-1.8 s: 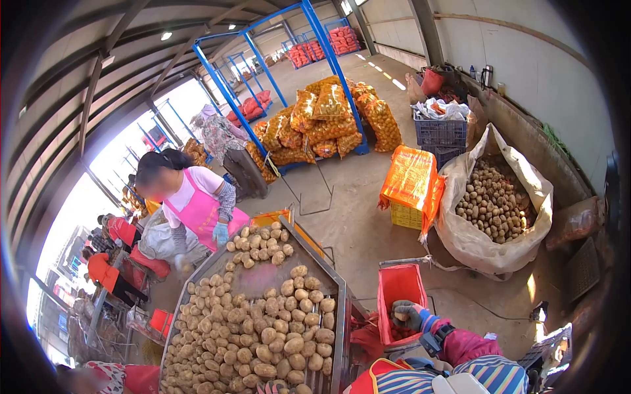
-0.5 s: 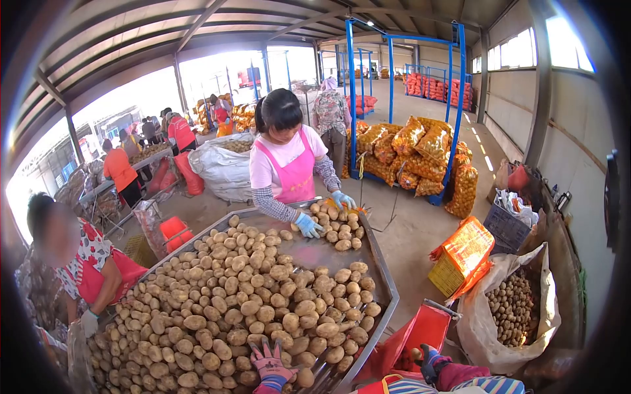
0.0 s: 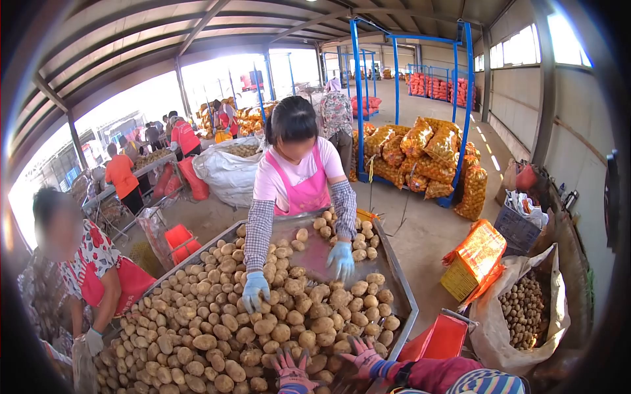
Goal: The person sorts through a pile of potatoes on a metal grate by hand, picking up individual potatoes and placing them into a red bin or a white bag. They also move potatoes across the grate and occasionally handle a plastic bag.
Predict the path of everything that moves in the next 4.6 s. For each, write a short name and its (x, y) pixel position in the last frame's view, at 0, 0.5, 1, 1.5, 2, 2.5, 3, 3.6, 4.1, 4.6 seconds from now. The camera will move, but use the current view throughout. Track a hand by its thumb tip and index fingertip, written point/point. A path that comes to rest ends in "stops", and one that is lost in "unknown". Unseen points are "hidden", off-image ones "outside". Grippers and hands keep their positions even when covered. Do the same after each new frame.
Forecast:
left hand: (322, 381)/(304, 352) (321, 345)/(318, 316) (318, 299)/(310, 274) outside/(332, 380) (334, 346)/(325, 322) outside/(344, 375) outside outside/(348, 382) outside outside
right hand: (350, 377)/(338, 354) (337, 352)/(322, 327) (339, 282)/(335, 263) (372, 370)/(368, 344) (359, 331)/(349, 309) (363, 347)/(368, 328) (372, 358)/(369, 338) (370, 361)/(369, 340) (371, 372)/(360, 360) (370, 370)/(360, 359)

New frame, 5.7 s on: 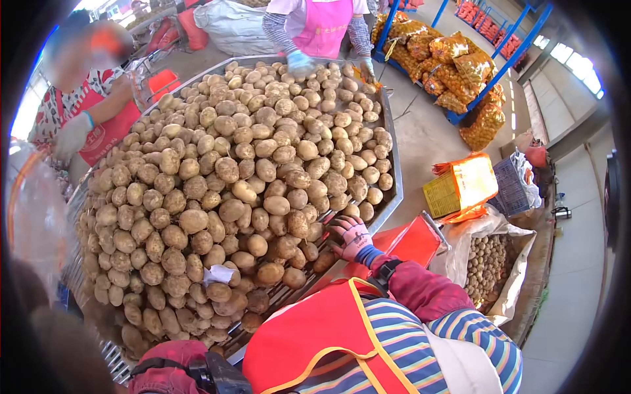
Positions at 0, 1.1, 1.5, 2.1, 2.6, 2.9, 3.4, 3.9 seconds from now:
left hand: (234, 378)/(128, 377) (293, 235)/(291, 194) (291, 188)/(309, 151) (314, 152)/(322, 126) (276, 214)/(278, 179) (277, 217)/(277, 180) (291, 213)/(287, 173) (292, 242)/(286, 204)
right hand: (331, 245)/(330, 226) (321, 236)/(321, 203) (316, 202)/(317, 168) (343, 135)/(337, 113) (386, 113)/(399, 119) (373, 101)/(371, 96) (325, 155)/(329, 131) (338, 220)/(340, 188)

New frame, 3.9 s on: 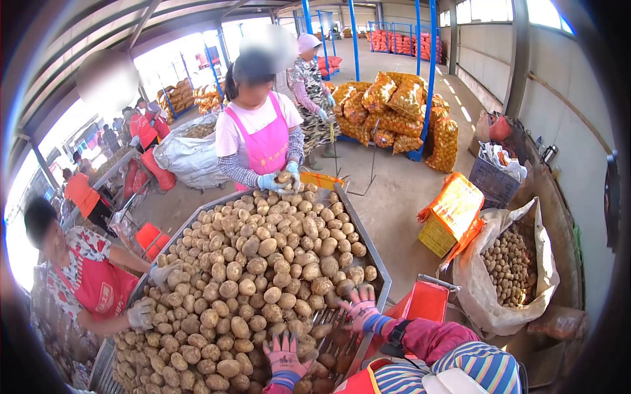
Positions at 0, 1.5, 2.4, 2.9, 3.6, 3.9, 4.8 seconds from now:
oval tan potato: hidden hidden hidden hidden (253, 317) (276, 372) outside
left hand: (311, 359)/(293, 334) outside/(312, 377) (292, 361)/(275, 339) (236, 308)/(225, 300) (254, 327)/(252, 308) (269, 367)/(272, 359) outside/(274, 386)
right hand: (343, 329)/(334, 303) (289, 310)/(279, 294) (348, 337)/(336, 325) (346, 336)/(340, 321) (349, 338)/(340, 322) (348, 337)/(340, 322) (339, 321)/(324, 316)

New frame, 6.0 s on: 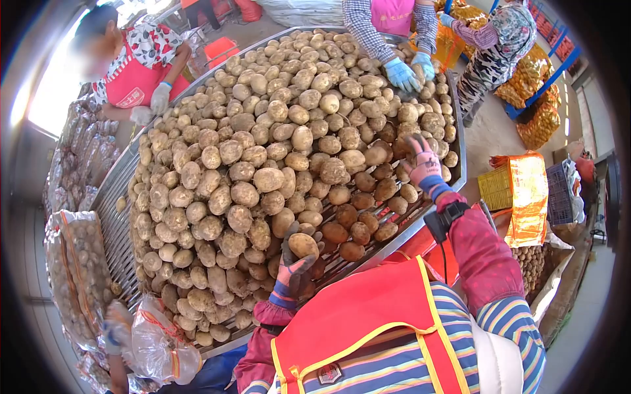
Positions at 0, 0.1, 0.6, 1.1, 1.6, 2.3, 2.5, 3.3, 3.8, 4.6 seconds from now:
left hand: (313, 258)/(299, 225) (315, 250)/(298, 218) (326, 220)/(332, 198) (344, 213)/(338, 170) (355, 195)/(348, 156) (363, 188)/(355, 153) (366, 186)/(356, 150) (382, 129)/(378, 95) (327, 268)/(322, 232) (316, 283)/(311, 252)
right hand: (403, 163)/(408, 137) (394, 193)/(391, 168) (397, 195)/(403, 173) (408, 199)/(423, 164) (404, 152)/(417, 126) (402, 132)/(408, 114) (392, 192)/(402, 160) (411, 131)/(418, 112) (374, 247)/(350, 233) (412, 192)/(418, 166)

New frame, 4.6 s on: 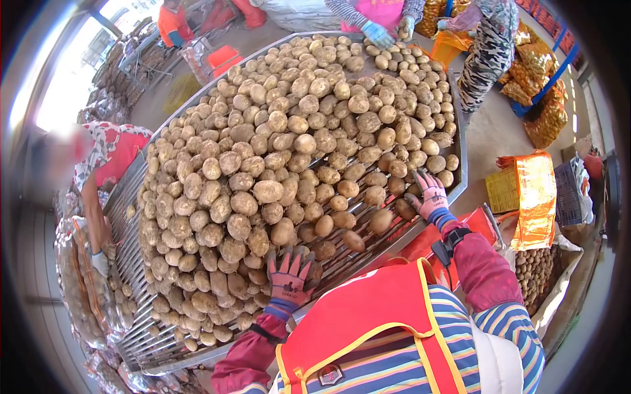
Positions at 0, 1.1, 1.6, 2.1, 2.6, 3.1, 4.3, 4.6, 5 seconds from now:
large pale potato: hidden (336, 222) (336, 222) (336, 222) (336, 222) (343, 223) (388, 189) (404, 150) (396, 181)
round dirt-speckled potato: hidden hidden hidden hidden hidden hidden hidden (277, 228) (276, 193)
round dirt-speckled potato: hidden hidden hidden hidden hidden hidden (393, 223) (363, 211) (307, 190)
left hand: (313, 288)/(308, 258) (311, 207)/(290, 180) (306, 228)/(291, 192) (312, 240)/(301, 203) (315, 264)/(297, 239) (330, 259)/(314, 226) (263, 241)/(281, 213) (273, 249)/(277, 211) (257, 192)/(291, 178)
right hand: (410, 198)/(416, 172) (410, 200)/(419, 174) (410, 197)/(418, 174) (367, 235)/(358, 215) (380, 207)/(379, 181) (352, 236)/(344, 208) (408, 187)/(381, 191) (423, 152)/(402, 146) (416, 178)/(390, 177)

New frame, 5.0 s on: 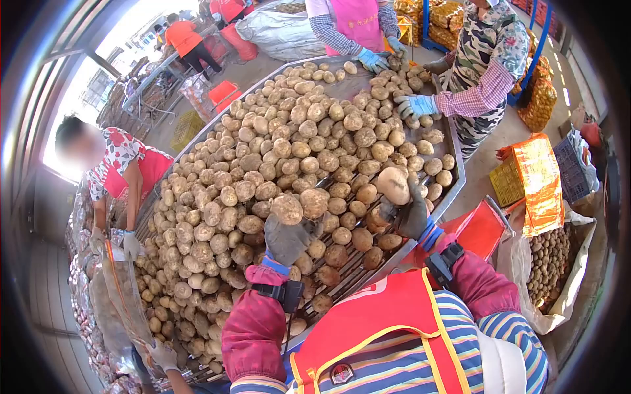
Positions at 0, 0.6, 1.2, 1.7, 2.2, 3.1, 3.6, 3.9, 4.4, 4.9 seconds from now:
large pale potato: (393, 185) (480, 208) (560, 266) hidden hidden hidden hidden hidden hidden hidden
left hand: (269, 209)/(299, 194) (358, 231)/(349, 203) (364, 236)/(357, 209) (365, 244)/(358, 210) (384, 226)/(379, 187) (396, 152)/(388, 125) (412, 197)/(405, 165) (402, 244)/(398, 209) (362, 278)/(353, 248) (355, 294)/(336, 265)
right hand: (411, 180)/(388, 184) (498, 215)/(468, 204) (559, 273)/(556, 261) (445, 225)/(444, 209) (395, 220)/(397, 187) (406, 153)/(414, 133) (416, 187)/(410, 155) (409, 163)/(413, 138) (405, 235)/(391, 214) (406, 225)/(399, 202)

